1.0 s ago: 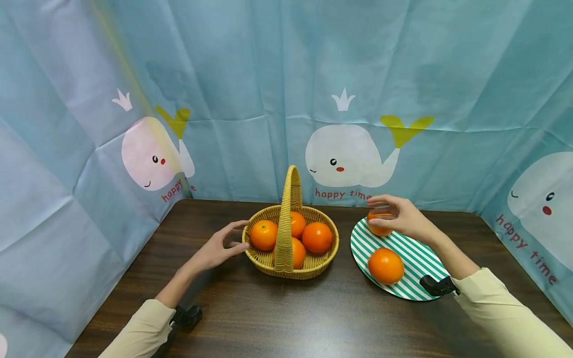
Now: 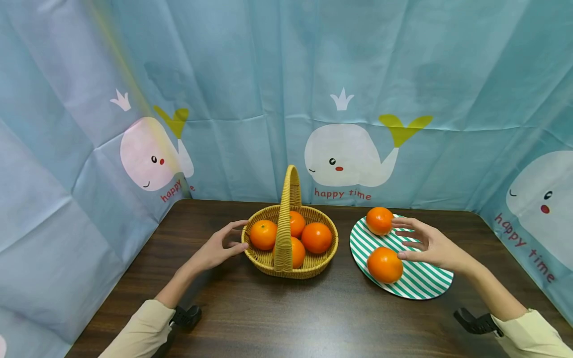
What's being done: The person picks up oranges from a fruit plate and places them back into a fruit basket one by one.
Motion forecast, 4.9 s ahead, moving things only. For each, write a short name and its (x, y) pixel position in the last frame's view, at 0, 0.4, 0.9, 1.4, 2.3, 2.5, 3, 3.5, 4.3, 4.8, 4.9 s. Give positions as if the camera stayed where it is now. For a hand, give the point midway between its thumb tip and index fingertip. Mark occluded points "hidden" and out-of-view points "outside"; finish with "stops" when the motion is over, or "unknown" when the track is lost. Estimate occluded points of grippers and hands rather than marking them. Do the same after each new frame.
orange: (385, 266) (385, 266) (384, 264) (386, 257) (375, 237) (369, 231) (351, 220) (338, 210) (319, 206) (313, 208) (313, 208)
right hand: (394, 239) (392, 251) (383, 261) (384, 254) (376, 234) (368, 229) (350, 217) (335, 207) (317, 203) (309, 204) (309, 204)

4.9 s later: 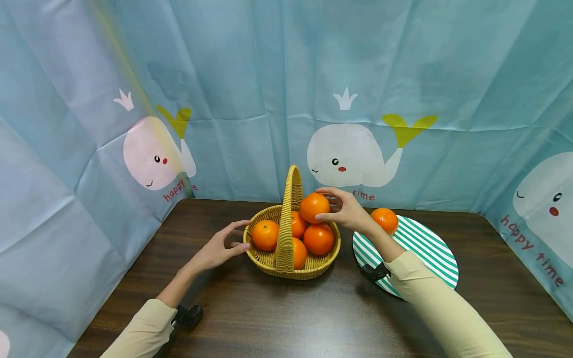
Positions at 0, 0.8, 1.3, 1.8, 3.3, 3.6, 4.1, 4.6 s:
orange: (384, 222) (384, 222) (384, 222) (384, 222) (390, 221) (389, 221) (373, 219) (355, 222)
right hand: (311, 205) (345, 201) (379, 201) (390, 209) (387, 218) (386, 217) (370, 216) (352, 219)

